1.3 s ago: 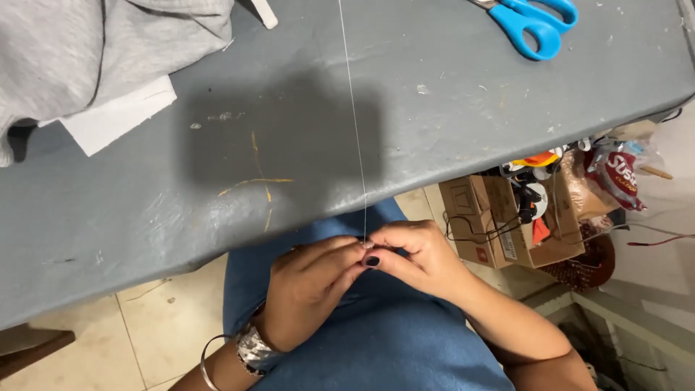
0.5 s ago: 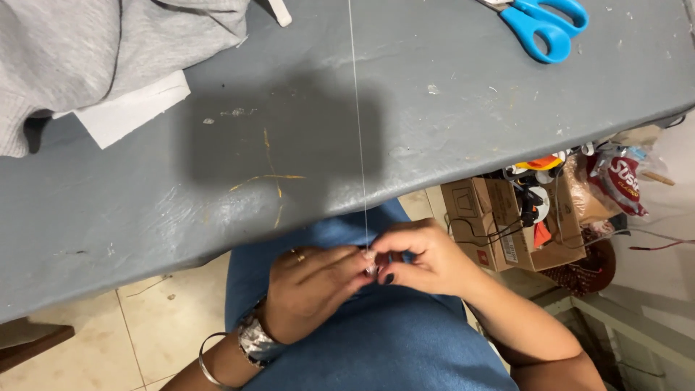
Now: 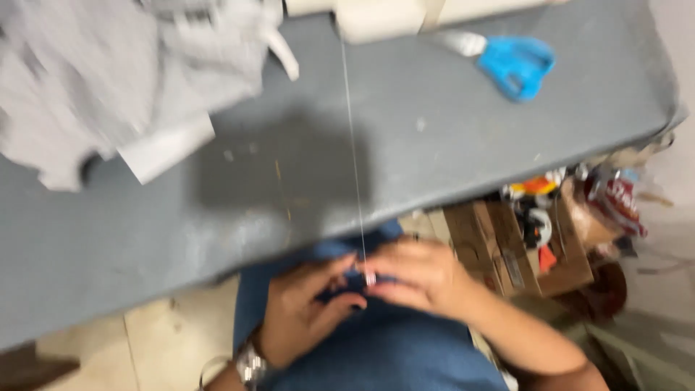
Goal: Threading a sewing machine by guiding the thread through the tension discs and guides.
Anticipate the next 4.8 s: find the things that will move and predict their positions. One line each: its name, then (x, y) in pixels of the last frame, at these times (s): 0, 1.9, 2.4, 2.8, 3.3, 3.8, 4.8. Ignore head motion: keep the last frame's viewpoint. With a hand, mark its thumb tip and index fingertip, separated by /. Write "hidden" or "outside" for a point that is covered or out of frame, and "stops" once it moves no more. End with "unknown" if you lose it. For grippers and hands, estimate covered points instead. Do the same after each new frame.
small sewing bobbin: (370, 279) hidden hidden (340, 280) (364, 274) (368, 265) (388, 284)
white thread strand: (354, 152) (378, 147) (394, 133) (385, 149) (366, 144) (366, 143) (370, 106)
right hand: (373, 292)/(363, 267) (449, 279)/(440, 265) (412, 321)/(391, 306) (350, 306)/(344, 297) (376, 246)/(372, 238) (397, 286)/(387, 273) (394, 257)/(376, 234)

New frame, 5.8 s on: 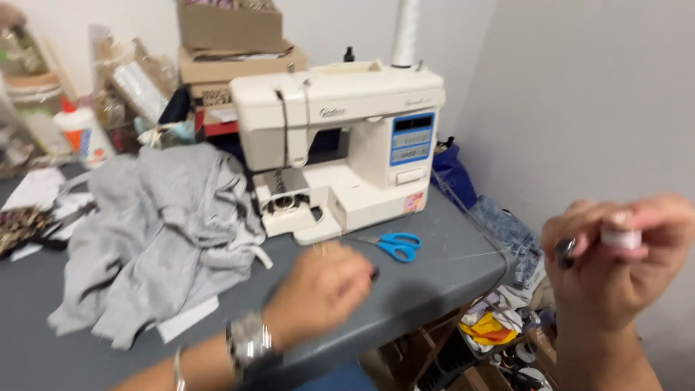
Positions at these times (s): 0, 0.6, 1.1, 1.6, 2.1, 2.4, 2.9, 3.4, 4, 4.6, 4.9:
small sewing bobbin: (621, 237) (561, 147) (446, 43) (419, 54) (415, 60) (412, 62) hidden hidden (437, 98) (434, 79) (433, 78)
white thread strand: (456, 261) (457, 233) (405, 70) (383, 71) (370, 68) hidden hidden hidden hidden (398, 91) (397, 91)
left hand: (368, 279)/(367, 279) (395, 289)/(392, 291) (357, 87)/(371, 96) (330, 77)/(346, 83) (307, 67)/(328, 71) (310, 75)/(321, 77) (353, 188)/(361, 193) (360, 223)/(367, 230) (361, 107)/(370, 113) (352, 99)/(359, 111) (354, 99)/(363, 107)
right hand: (632, 247)/(621, 223) (568, 152)/(561, 144) (445, 43)/(448, 32) (424, 51)/(418, 43) (419, 56)/(414, 56) (427, 36)/(415, 38) (434, 203)/(432, 208) (435, 238)/(437, 244) (452, 80)/(432, 89) (453, 65)/(443, 58) (457, 65)/(443, 68)

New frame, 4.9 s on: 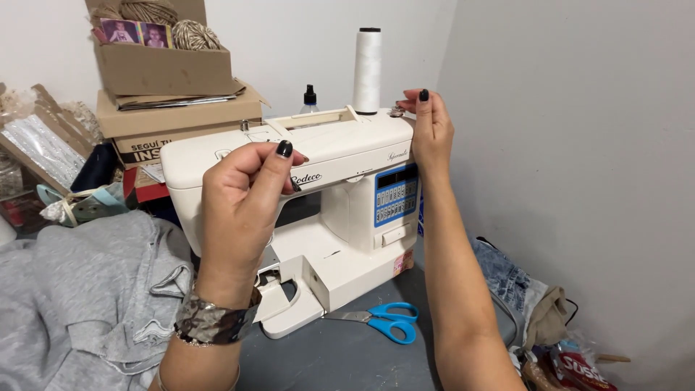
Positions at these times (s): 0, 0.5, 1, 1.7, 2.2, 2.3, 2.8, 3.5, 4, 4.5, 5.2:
white thread strand: (350, 136) (348, 139) (352, 143) (354, 145) (376, 151) (379, 155) (373, 148) (356, 147) stops
left hand: (283, 152)/(300, 162) (288, 170)/(301, 185) (293, 180)/(299, 200) (293, 185)/(291, 204) (349, 196)/(359, 201) (356, 199)/(362, 205) (344, 192)/(347, 195) (309, 195)/(305, 217) (295, 178)/(301, 196) (298, 176)/(302, 193) (304, 180)/(309, 196)
right hand: (425, 93)/(407, 97) (427, 90)/(415, 89) (424, 96)/(410, 85) (420, 100)/(420, 68) (422, 97)/(420, 90) (424, 101)/(421, 69) (421, 97)/(421, 91) (429, 97)/(412, 92) (428, 94)/(415, 95) (428, 98)/(413, 93) (426, 99)/(411, 90)

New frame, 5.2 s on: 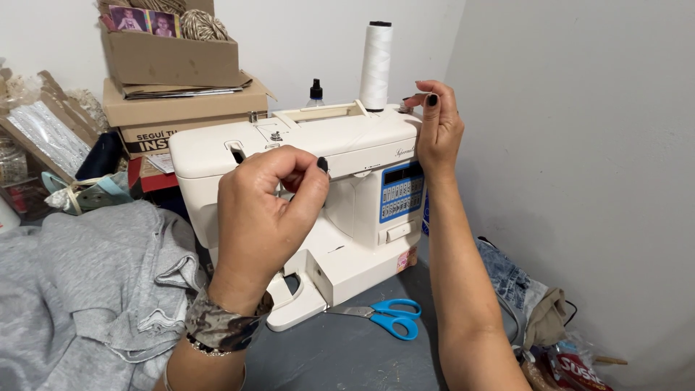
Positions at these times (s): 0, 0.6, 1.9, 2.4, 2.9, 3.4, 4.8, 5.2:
left hand: (313, 171)/(317, 187) (318, 174)/(317, 186) (334, 172)/(336, 173) (345, 176)/(347, 173) (329, 172)/(338, 168) (319, 163)/(323, 156) stops
right hand: (434, 95)/(419, 86) (440, 95)/(425, 85) (447, 95)/(424, 85) (437, 103)/(421, 88) (401, 109)/(400, 84) (417, 116)/(408, 82) (402, 106)/(400, 79) (423, 126)/(419, 94)

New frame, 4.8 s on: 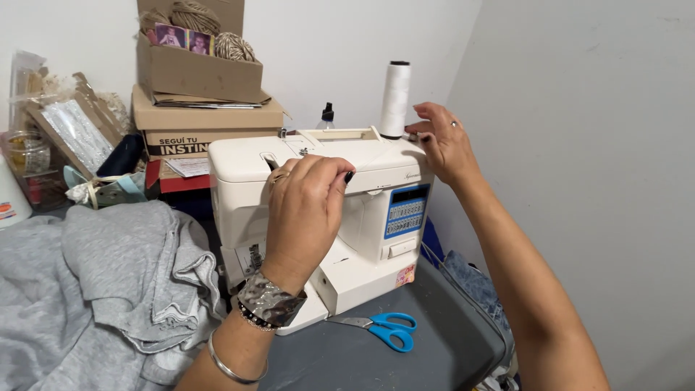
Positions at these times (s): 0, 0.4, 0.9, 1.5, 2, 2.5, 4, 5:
white thread strand: (380, 155) (382, 156) (380, 156) (377, 160) (347, 203) hidden hidden (385, 200)
left hand: (344, 173)/(351, 171) (347, 174)/(354, 172) (346, 175)/(352, 172) (339, 186)/(345, 180) (301, 220)/(299, 221) (322, 209)/(324, 205) (493, 339)/(467, 315) (396, 308)/(362, 288)
right hand: (418, 134)/(415, 110) (436, 153)/(432, 124) (441, 136)/(432, 118) (418, 153)/(411, 131) (438, 120)/(422, 114) (429, 132)/(421, 116) (443, 127)/(426, 116) (447, 143)/(431, 124)

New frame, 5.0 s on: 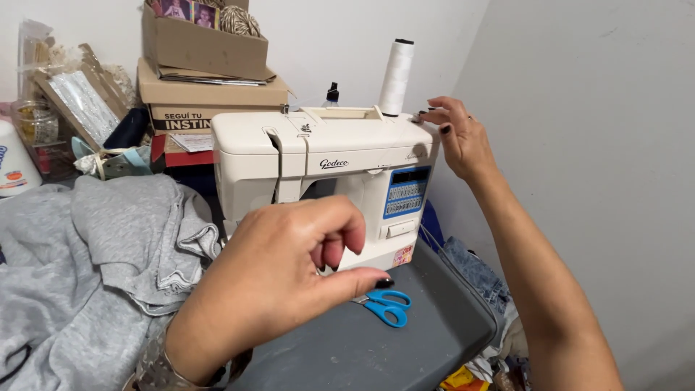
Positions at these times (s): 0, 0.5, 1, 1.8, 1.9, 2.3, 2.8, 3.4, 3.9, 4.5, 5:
white thread strand: (372, 174) (362, 179) (369, 158) (367, 149) (365, 149) (365, 149) (369, 144) (366, 144) hidden hidden hidden
tall white thread spool: (396, 77) (396, 77) (396, 77) (396, 77) (396, 77) (396, 77) (396, 77) (396, 77) (408, 80) (414, 81) (404, 77)
left hand: (378, 280)/(346, 259) (361, 243)/(340, 229) (357, 232)/(338, 217) (350, 218)/(339, 194) (350, 217)/(339, 193) (344, 215)/(336, 187) (348, 215)/(341, 182) (340, 206)/(334, 178) (363, 288)/(357, 251) (431, 347)/(464, 269) (379, 305)/(376, 260)
right hand: (444, 123)/(431, 104) (446, 106)/(432, 95) (425, 101)/(423, 98) (430, 98)/(422, 93) (426, 95)/(419, 93) (421, 126)/(431, 110) (430, 96)/(424, 93) (423, 129)/(426, 112) (408, 152)/(430, 115) (411, 153)/(431, 116) (408, 152)/(418, 102)

